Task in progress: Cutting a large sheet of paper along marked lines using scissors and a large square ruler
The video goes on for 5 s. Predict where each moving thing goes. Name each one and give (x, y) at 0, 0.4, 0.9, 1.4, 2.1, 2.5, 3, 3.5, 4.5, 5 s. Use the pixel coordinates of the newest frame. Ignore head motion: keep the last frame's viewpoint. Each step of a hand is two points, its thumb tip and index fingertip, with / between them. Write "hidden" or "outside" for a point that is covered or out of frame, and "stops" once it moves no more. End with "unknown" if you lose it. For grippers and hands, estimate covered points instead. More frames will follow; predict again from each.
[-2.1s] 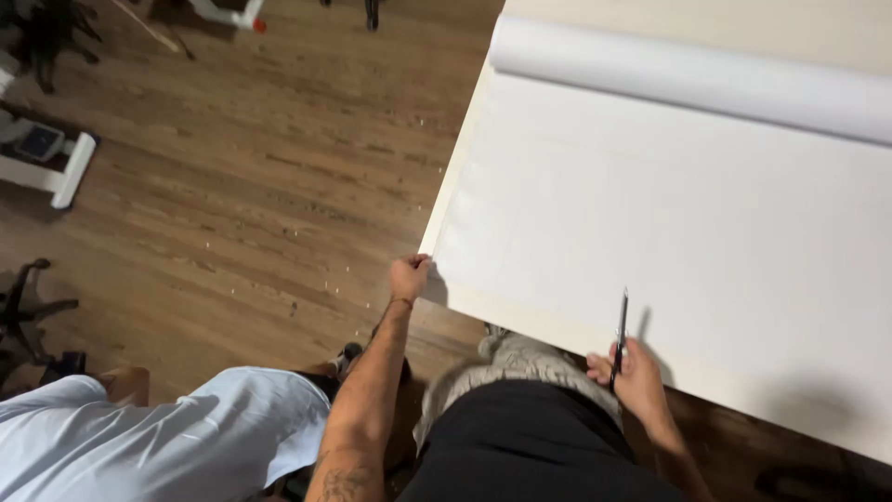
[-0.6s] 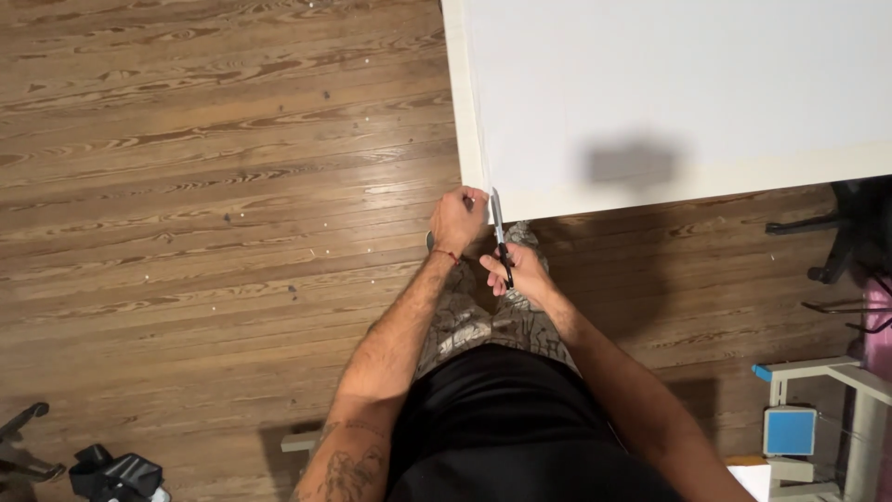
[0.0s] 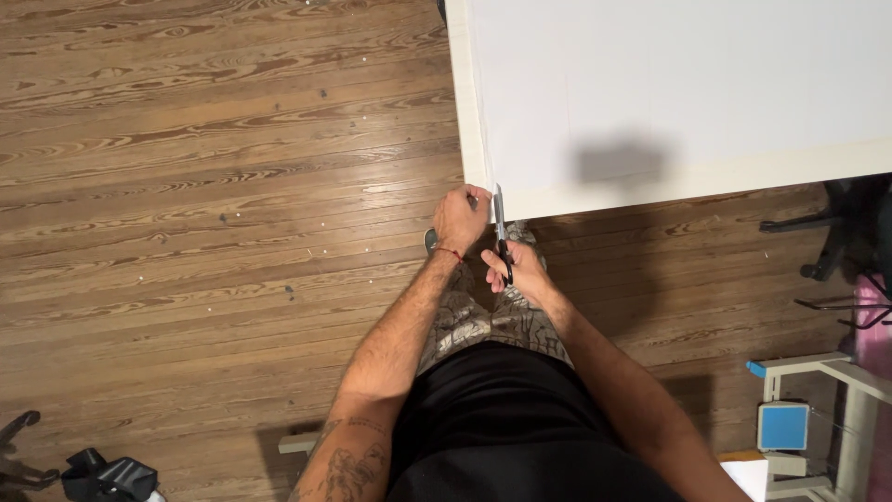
black-handled scissors: (502, 240) (502, 238) (500, 235) (501, 227) (502, 217) (502, 216) (498, 214) (497, 204) (496, 205) (495, 186)
right hand: (482, 251)/(491, 259) (481, 252)/(494, 258) (479, 249)/(492, 255) (480, 238)/(492, 248) (482, 239)/(493, 239) (478, 233)/(491, 238) (479, 221)/(488, 239) (474, 207)/(488, 231) (473, 209)/(491, 233) (474, 188)/(489, 217)

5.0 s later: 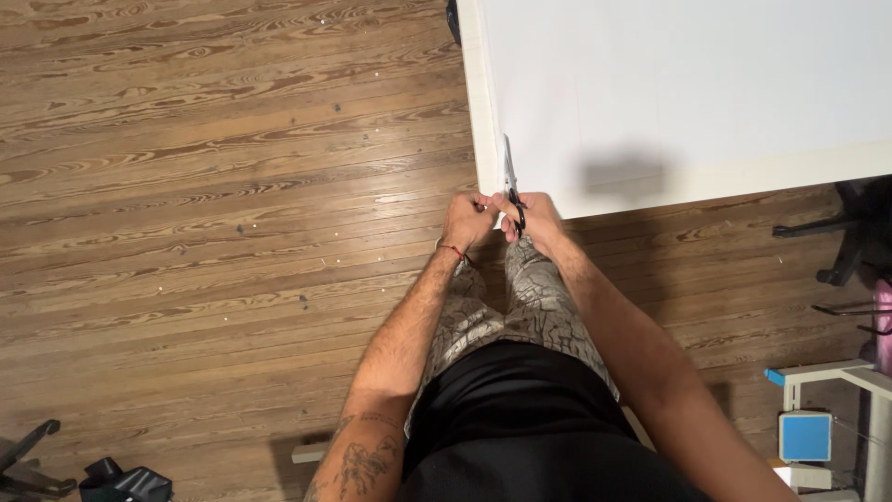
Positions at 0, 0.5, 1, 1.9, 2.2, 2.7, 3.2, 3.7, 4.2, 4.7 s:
black-handled scissors: (513, 188) (511, 165) (514, 159) (512, 158) (512, 154) (510, 134) (508, 125) (506, 111) (504, 85) (500, 71)
thin white paper strip: (499, 194) (499, 197) (498, 192) (496, 149) stops
left hand: (501, 202)/(495, 208) (497, 209)/(498, 209) (493, 197)/(490, 201) (495, 135)/(493, 147) (497, 137)/(495, 146) (499, 138)/(494, 146) (498, 136)/(497, 145) (497, 136)/(493, 150) (494, 143)/(494, 151) (494, 145)/(492, 152)
right hand: (493, 190)/(507, 218) (488, 166)/(505, 193) (493, 159)/(507, 189) (490, 165)/(509, 188) (490, 158)/(507, 185) (490, 137)/(502, 165) (487, 131)/(500, 158) (485, 115)/(499, 143) (483, 90)/(499, 122) (478, 74)/(497, 107)

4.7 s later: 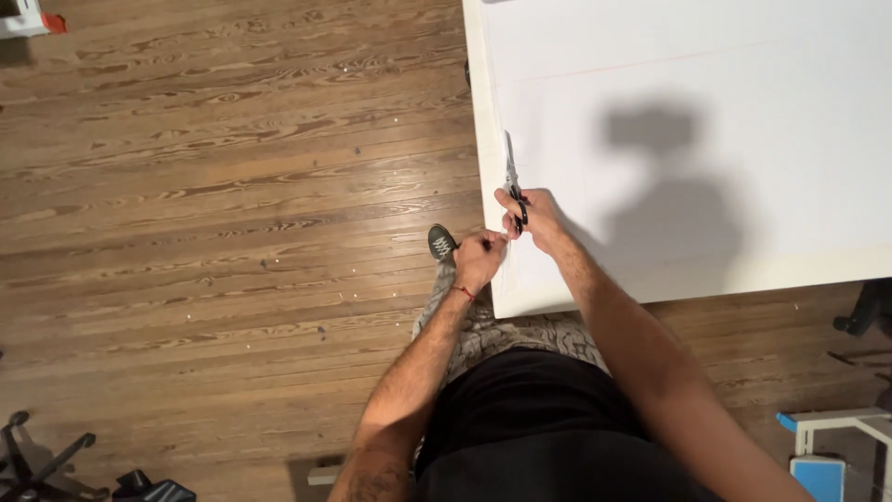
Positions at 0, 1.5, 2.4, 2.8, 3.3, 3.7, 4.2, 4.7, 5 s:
black-handled scissors: (513, 184) (512, 172) (509, 155) (508, 137) (505, 116) (501, 112) (480, 167) (435, 195) (428, 150)
thin white paper strip: (505, 236) (500, 178) (499, 179) (500, 182) (501, 177) (496, 177) (458, 150) (453, 76) (475, 49)
left hand: (507, 238)/(505, 241) (503, 162)/(499, 166) (499, 164)/(497, 171) (498, 166)/(499, 173) (498, 168)/(497, 171) (497, 168)/(494, 173) (454, 150)/(459, 154) (436, 62)/(440, 56) (468, 23)/(476, 16)
right hand: (492, 188)/(510, 214) (493, 178)/(507, 205) (487, 159)/(500, 186) (488, 142)/(501, 169) (485, 120)/(500, 152) (481, 116)/(496, 147) (456, 188)/(466, 189) (387, 184)/(402, 199) (392, 139)/(397, 153)

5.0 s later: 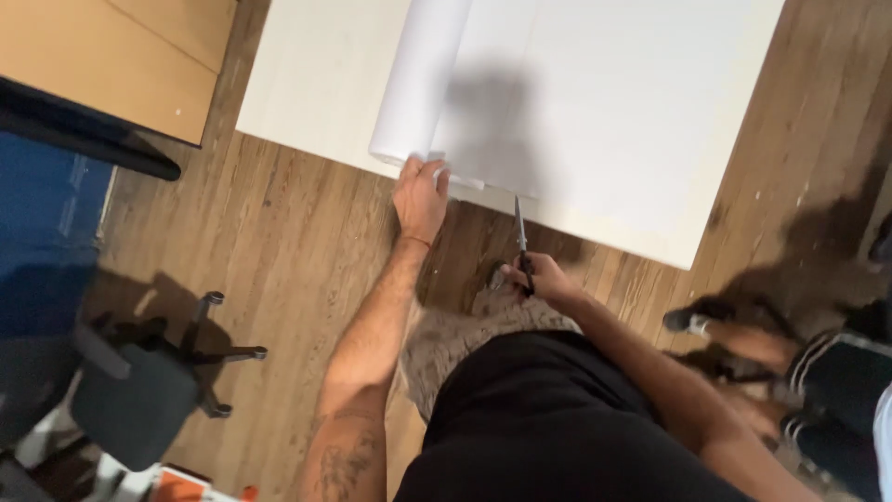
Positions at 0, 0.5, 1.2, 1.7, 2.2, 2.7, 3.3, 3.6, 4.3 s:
black-handled scissors: (523, 247) (479, 239) (448, 231) (447, 222) (451, 230) (451, 224) (451, 210) (455, 207) (469, 200)
thin white paper strip: (454, 177) (425, 172) (420, 147) stops
left hand: (446, 174)/(443, 166) (464, 207)/(482, 183) (450, 227)/(461, 187) (445, 225)/(460, 188) (442, 222)/(458, 186) (440, 218)/(458, 186) (443, 224)/(458, 187) (443, 223)/(459, 188) (437, 220)/(457, 185)
right hand: (502, 272)/(512, 273) (454, 248)/(459, 258) (428, 231)/(429, 248) (419, 223)/(427, 234) (428, 235)/(434, 247) (426, 230)/(431, 241) (425, 214)/(431, 229) (428, 210)/(434, 227) (443, 205)/(449, 222)

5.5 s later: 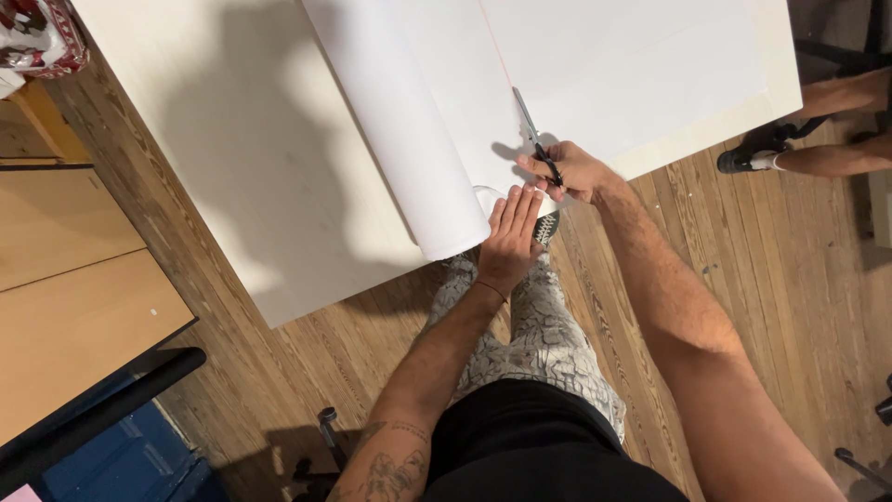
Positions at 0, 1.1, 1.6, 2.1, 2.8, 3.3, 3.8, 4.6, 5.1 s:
black-handled scissors: (535, 139) (516, 85) (502, 49) (490, 14) outside outside outside outside outside
left hand: (532, 236)/(541, 191) (530, 238)/(542, 192) (532, 239)/(540, 193) (531, 233)/(539, 190) (530, 234)/(541, 188) (544, 233)/(541, 187) (542, 228)/(542, 189) (542, 233)/(539, 209) unknown
right hand: (521, 160)/(540, 175) (494, 104)/(514, 119) (477, 68)/(502, 87) (467, 36)/(490, 56) outside/(465, 2) outside outside outside outside

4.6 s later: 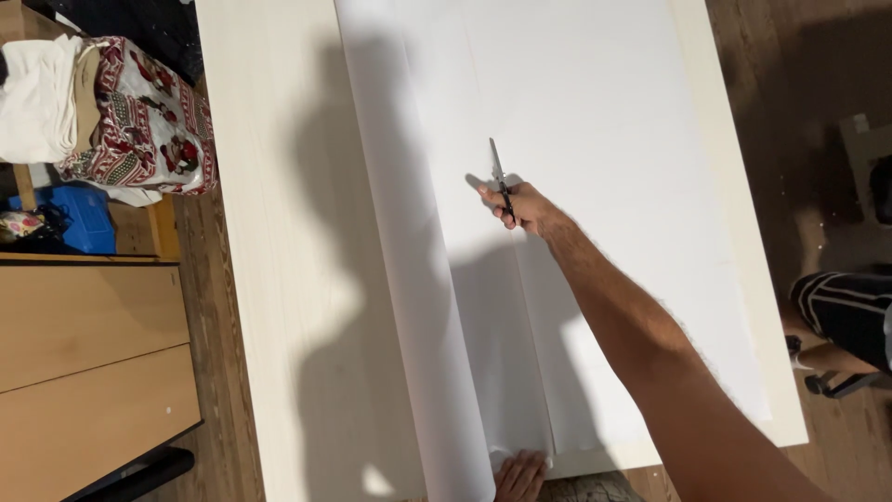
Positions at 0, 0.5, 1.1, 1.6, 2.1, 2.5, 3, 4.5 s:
black-handled scissors: (499, 179) (505, 155) (497, 135) (490, 118) (486, 88) (483, 68) (478, 49) outside
right hand: (477, 190)/(482, 200) (479, 162)/(500, 179) (473, 142)/(492, 160) (463, 122)/(483, 141) (461, 96)/(483, 114) (458, 73)/(476, 92) (455, 55)/(471, 74) outside/(453, 7)

